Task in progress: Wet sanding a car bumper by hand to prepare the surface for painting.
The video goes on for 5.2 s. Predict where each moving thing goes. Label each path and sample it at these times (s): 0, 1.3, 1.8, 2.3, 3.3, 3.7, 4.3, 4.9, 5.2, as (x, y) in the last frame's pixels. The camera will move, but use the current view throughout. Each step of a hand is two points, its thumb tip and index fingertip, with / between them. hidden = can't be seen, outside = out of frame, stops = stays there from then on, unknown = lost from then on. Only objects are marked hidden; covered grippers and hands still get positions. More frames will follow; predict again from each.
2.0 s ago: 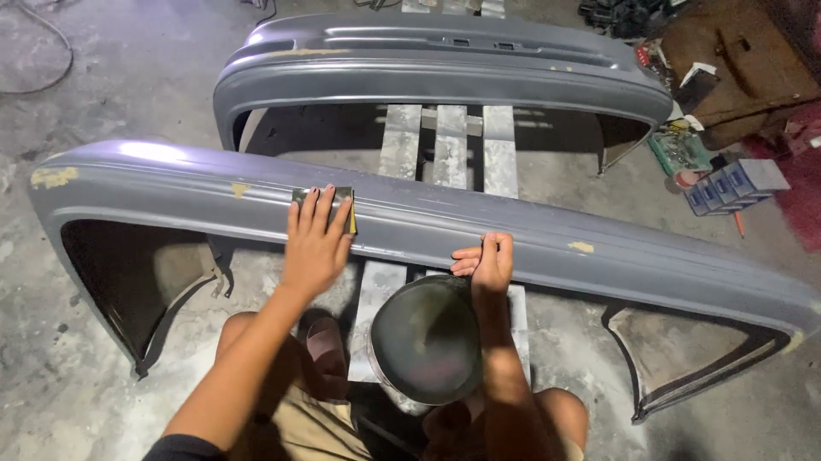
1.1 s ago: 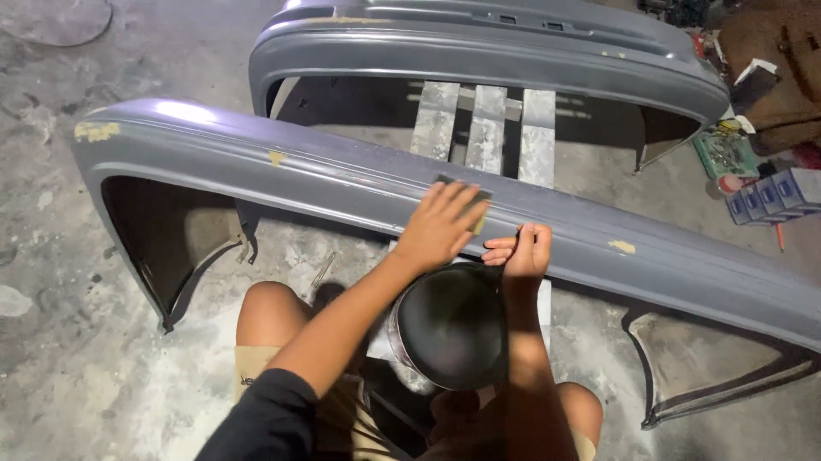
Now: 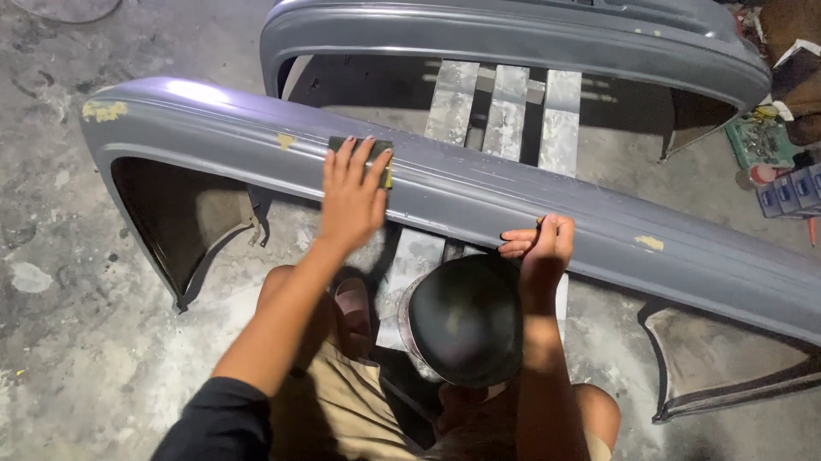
dark sandpaper with yellow sanding pad: (361, 163) (455, 196) (440, 187) (355, 204) (353, 225) (420, 192) (530, 209) (543, 213) (476, 193)
left hand: (386, 184)/(398, 153) (465, 218)/(482, 191) (455, 205)/(467, 174) (372, 230)/(385, 202) (355, 244)/(365, 214) (441, 214)/(456, 185) (529, 234)/(558, 217) (540, 236)/(572, 224) (479, 220)/(509, 205)
right hand: (556, 219)/(542, 223) (557, 218)/(545, 222) (557, 217)/(544, 221) (516, 222)/(523, 218) (415, 223)/(431, 176) (475, 265)/(528, 235) (475, 275)/(513, 251) stops

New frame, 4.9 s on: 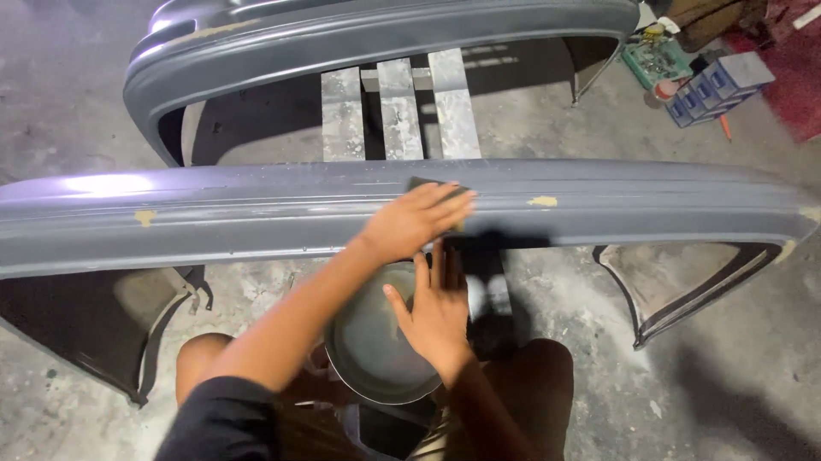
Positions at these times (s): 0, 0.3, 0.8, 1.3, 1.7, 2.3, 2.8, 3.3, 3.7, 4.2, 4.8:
dark sandpaper with yellow sanding pad: (436, 204) (363, 206) (418, 204) (309, 205) (396, 206) (424, 204) (344, 207) (316, 215) (401, 207) (329, 203) (335, 204)
left hand: (441, 226)/(464, 207) (376, 231)/(398, 208) (433, 225)/(455, 202) (332, 231)/(352, 205) (401, 226)/(429, 209) (431, 224)/(459, 209) (351, 230)/(384, 211) (329, 237)/(357, 211) (411, 226)/(432, 201) (359, 231)/(374, 201) (361, 214)/(368, 184)
right hand: (386, 285)/(417, 251) (387, 291)/(419, 254) (392, 290)/(420, 253) (388, 292)/(419, 253) (393, 289)/(422, 251) (393, 292)/(420, 253) (392, 294)/(421, 252) (443, 197)/(446, 177) (447, 175)/(445, 169) (450, 173)/(448, 170) (455, 175)/(448, 170)

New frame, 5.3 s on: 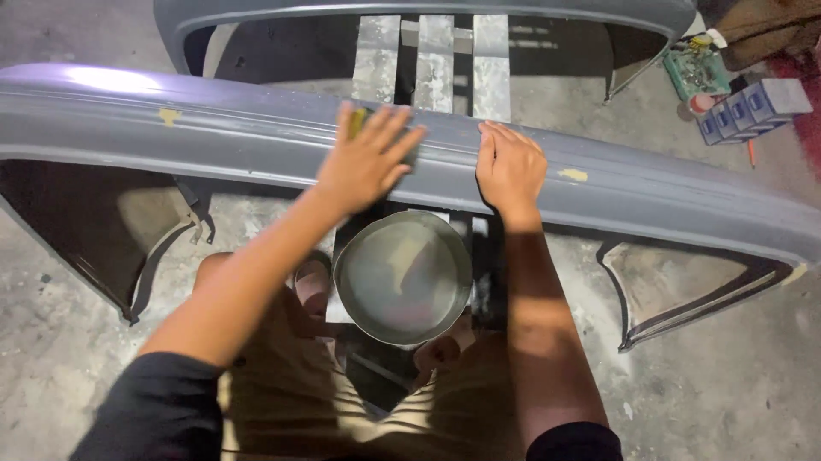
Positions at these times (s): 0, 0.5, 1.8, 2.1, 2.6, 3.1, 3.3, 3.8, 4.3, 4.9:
dark sandpaper with yellow sanding pad: (377, 133) (345, 113) (380, 132) (377, 124) (367, 134) (413, 154) (355, 148) (389, 157) (432, 164) (453, 161)
left hand: (412, 171)/(427, 132) (346, 131)/(360, 99) (374, 108)/(381, 99) (402, 137)/(389, 111) (376, 171)/(392, 135) (405, 188)/(431, 167) (354, 191)/(375, 167) (386, 197)/(413, 176) (425, 202)/(449, 181) (447, 200)/(471, 179)

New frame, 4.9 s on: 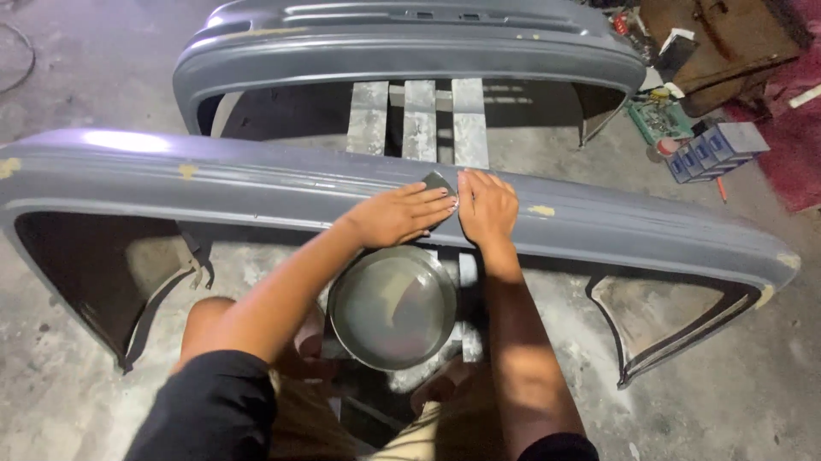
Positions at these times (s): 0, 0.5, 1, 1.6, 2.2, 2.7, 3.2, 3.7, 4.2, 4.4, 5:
dark sandpaper with yellow sanding pad: (431, 199) (373, 197) (334, 195) (442, 196) (379, 188) (407, 193) (476, 202) (392, 183) (431, 191) (380, 185) (419, 194)
left hand: (427, 233)/(447, 214) (373, 234)/(396, 214) (334, 230)/(357, 210) (457, 228)/(468, 199) (393, 222)/(408, 192) (416, 225)/(437, 198) (477, 232)/(500, 208) (384, 225)/(411, 207) (420, 229)/(449, 212) (368, 225)/(397, 211) (412, 232)/(438, 216)
right hand: (462, 179)/(459, 181) (459, 179)/(457, 183) (457, 182)/(460, 179) (461, 188)/(467, 170) (511, 190)/(492, 171) (526, 189)/(507, 170) (525, 184)/(503, 168) (523, 184)/(499, 168) (522, 184)/(499, 168) (523, 183)/(501, 166) (534, 183)/(508, 165)

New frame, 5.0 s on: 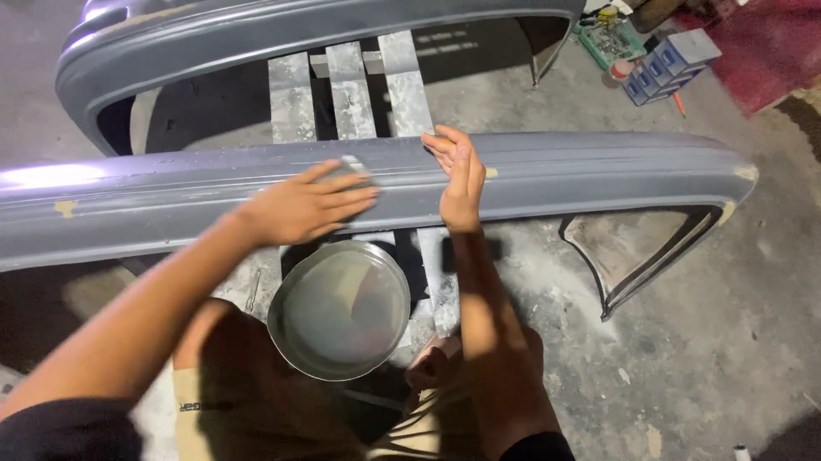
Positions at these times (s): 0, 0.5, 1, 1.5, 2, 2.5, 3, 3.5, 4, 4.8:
dark sandpaper with yellow sanding pad: (346, 182) (406, 175) (295, 182) (423, 170) (405, 174) (390, 179) (349, 187) (407, 181) (329, 183) (349, 176)
left hand: (348, 225)/(373, 201) (407, 215)/(429, 190) (299, 225)/(325, 194) (434, 201)/(453, 170) (410, 210)/(434, 182) (384, 224)/(411, 204) (342, 228)/(374, 211) (400, 227)/(427, 208) (332, 226)/(359, 203) (364, 215)/(384, 183)
right hand: (467, 147)/(438, 130) (466, 148)/(436, 129) (465, 149)/(434, 131) (390, 257)/(379, 246) (373, 272)/(374, 244) (371, 272)/(375, 244) (373, 274)/(375, 247) (373, 271)/(376, 246) stops

